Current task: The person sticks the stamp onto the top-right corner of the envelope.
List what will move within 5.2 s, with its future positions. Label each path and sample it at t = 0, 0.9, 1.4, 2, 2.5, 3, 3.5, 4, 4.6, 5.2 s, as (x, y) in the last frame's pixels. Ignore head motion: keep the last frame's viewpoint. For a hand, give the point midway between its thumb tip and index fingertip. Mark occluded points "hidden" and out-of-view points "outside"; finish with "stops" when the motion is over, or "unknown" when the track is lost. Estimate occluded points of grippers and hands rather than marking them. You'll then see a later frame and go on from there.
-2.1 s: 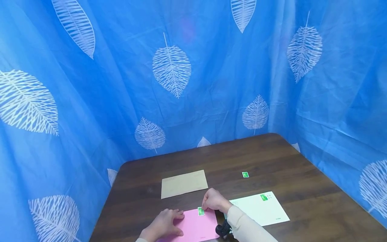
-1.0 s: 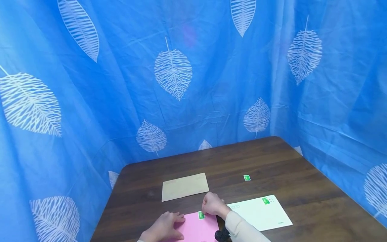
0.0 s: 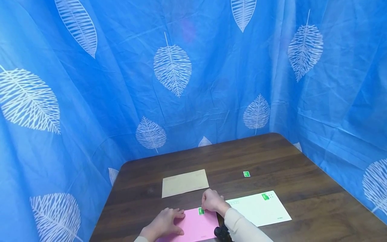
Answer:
right hand: (205, 209) (202, 208) (204, 214) (202, 212) (204, 210) (203, 216) (204, 217) (204, 218) (204, 217) (203, 214)

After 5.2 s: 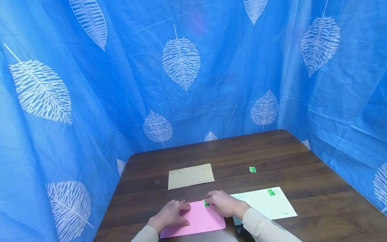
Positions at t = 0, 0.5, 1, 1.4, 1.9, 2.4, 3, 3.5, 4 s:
right hand: (209, 207) (209, 213) (211, 215) (210, 214) (209, 212) (214, 206) (217, 201) (226, 196) (232, 191)

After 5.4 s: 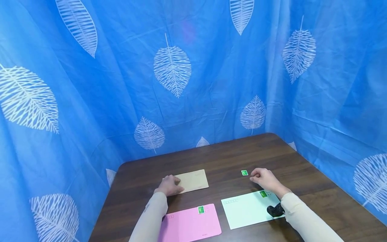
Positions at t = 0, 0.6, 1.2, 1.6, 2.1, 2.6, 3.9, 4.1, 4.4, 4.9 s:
green postage stamp: (245, 173) (245, 173) (243, 173) (243, 172) (243, 172) (240, 171) (210, 175) (207, 175) (204, 176) (200, 177)
right hand: (252, 179) (253, 174) (248, 171) (248, 172) (248, 171) (244, 171) (213, 175) (210, 175) (208, 175) (204, 177)

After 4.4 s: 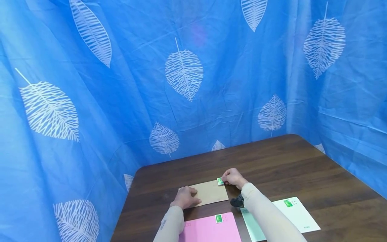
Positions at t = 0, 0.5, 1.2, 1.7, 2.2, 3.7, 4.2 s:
right hand: (224, 181) (220, 183) (218, 184) (221, 182) (220, 184) (217, 185) (217, 181)

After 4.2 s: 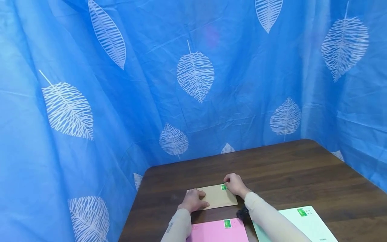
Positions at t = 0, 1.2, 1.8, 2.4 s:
right hand: (226, 184) (228, 192) stops

